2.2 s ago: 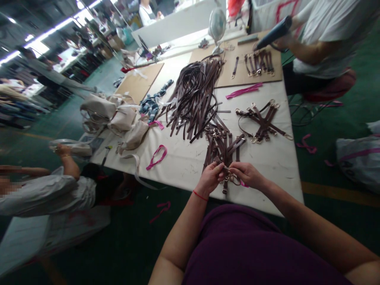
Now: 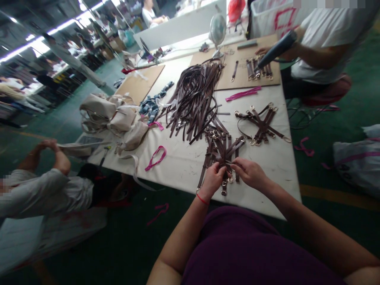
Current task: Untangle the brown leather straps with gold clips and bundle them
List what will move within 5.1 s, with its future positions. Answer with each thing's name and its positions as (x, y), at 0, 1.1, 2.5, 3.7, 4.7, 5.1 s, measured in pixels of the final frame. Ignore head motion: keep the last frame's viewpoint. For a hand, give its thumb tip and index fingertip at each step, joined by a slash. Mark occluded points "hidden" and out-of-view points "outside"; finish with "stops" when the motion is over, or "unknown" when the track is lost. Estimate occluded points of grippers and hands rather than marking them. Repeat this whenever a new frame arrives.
brown leather strap with gold clip: (226, 168) (229, 165) (227, 181) (223, 164) stops
thread snips with pink ribbon: (233, 165) (237, 166) (240, 186) (232, 160) stops
left hand: (227, 167)/(228, 168) (235, 173)/(236, 172) (214, 156)/(213, 156) (224, 168)/(226, 166) (226, 165)/(227, 165) (226, 165)/(227, 165)
right hand: (232, 166)/(234, 169) (229, 165)/(228, 166) (232, 186)/(232, 190) (228, 164)/(228, 163) stops

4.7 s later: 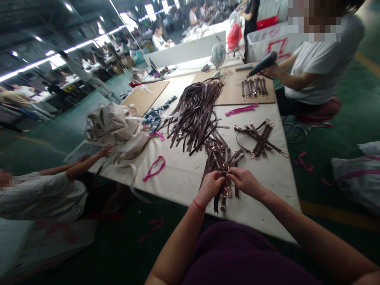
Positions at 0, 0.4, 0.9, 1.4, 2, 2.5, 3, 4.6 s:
brown leather strap with gold clip: (223, 177) (223, 178) (223, 178) (224, 177) (221, 176) (219, 183) (228, 175) (262, 150)
thread snips with pink ribbon: (231, 173) (231, 175) (230, 175) (233, 173) (229, 173) (237, 174) (241, 174) (267, 150)
left hand: (225, 179)/(227, 178) (225, 179)/(226, 178) (225, 179)/(225, 179) (225, 179)/(226, 179) (224, 177)/(223, 177) (218, 172)/(217, 172) (215, 174)/(216, 174) (225, 160)/(225, 160)
right hand: (228, 174)/(230, 179) (228, 177)/(228, 177) (227, 178)/(228, 178) (230, 173)/(232, 178) (227, 174)/(228, 178) (232, 172)/(233, 173) (234, 175)/(232, 176) (260, 146)/(263, 146)

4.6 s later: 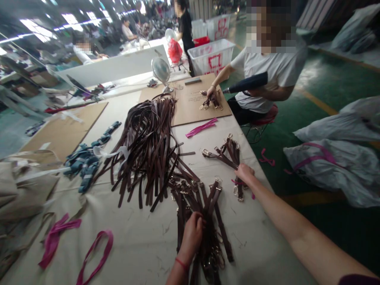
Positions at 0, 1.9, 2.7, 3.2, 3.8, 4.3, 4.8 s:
thread snips with pink ribbon: (245, 175) hidden outside outside outside outside outside
left hand: (204, 218)/(204, 218) (193, 256)/(190, 248) outside/(191, 274) outside outside outside outside

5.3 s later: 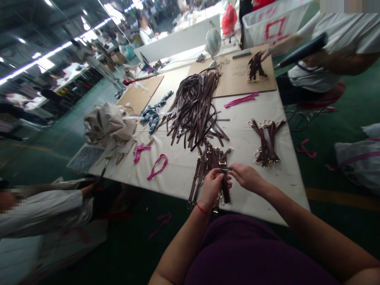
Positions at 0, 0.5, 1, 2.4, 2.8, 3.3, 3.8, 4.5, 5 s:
brown leather strap with gold clip: (226, 184) (226, 184) (226, 186) (192, 180) (193, 179) (197, 179) (224, 177) (261, 139) hidden
thread snips with pink ribbon: (230, 169) (233, 166) (233, 170) (211, 185) (217, 173) (221, 187) (254, 179) (272, 138) (263, 172)
left hand: (225, 174)/(224, 171) (226, 173)/(225, 171) (226, 175)/(225, 173) (175, 161)/(174, 168) (174, 159)/(172, 166) (172, 164)/(171, 164) (196, 167)/(193, 158) (207, 178)/(206, 178) (213, 180)/(211, 177)
right hand: (230, 172)/(231, 175) (231, 169)/(231, 172) (231, 171)/(232, 176) (210, 190)/(205, 191) (211, 176)/(209, 176) (218, 194)/(215, 195) (248, 186)/(244, 182) (266, 135)/(263, 130) (259, 172)/(259, 172)

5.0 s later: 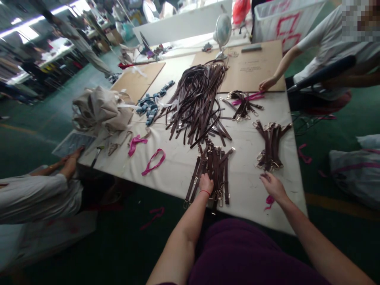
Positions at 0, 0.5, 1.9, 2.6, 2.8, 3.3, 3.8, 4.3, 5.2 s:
brown leather strap with gold clip: (210, 173) (223, 190) (227, 204) (230, 205) (229, 203) (225, 195) (227, 193) (227, 193) (223, 194)
thread snips with pink ribbon: (266, 177) hidden (229, 175) (234, 177) (234, 175) (235, 177) (233, 177) (233, 177) (238, 175)
left hand: (212, 180)/(210, 178) (223, 189)/(221, 188) (222, 176)/(222, 178) (225, 177)/(227, 182) (224, 177)/(227, 183) (227, 178)/(226, 180) (230, 179)/(230, 181) (230, 181)/(230, 181) (223, 177)/(222, 177)

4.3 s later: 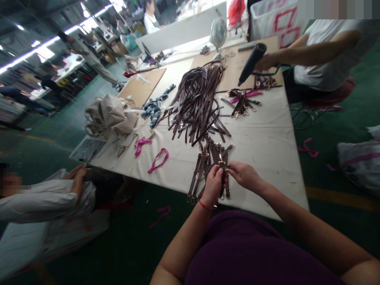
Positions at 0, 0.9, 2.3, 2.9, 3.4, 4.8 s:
brown leather strap with gold clip: (222, 180) (219, 182) (198, 157) (214, 172) (219, 176) (227, 179)
thread snips with pink ribbon: (229, 167) (233, 165) (229, 176) (228, 175) (230, 178) (236, 177)
left hand: (225, 169)/(225, 170) (219, 167)/(218, 167) (192, 157)/(196, 167) (207, 161)/(211, 164) (214, 164)/(221, 168) (230, 171)/(231, 181)
right hand: (227, 170)/(229, 172) (230, 169)/(227, 167) (222, 180)/(219, 178) (221, 176)/(219, 176) (225, 175)/(223, 180) (230, 182)/(226, 173)

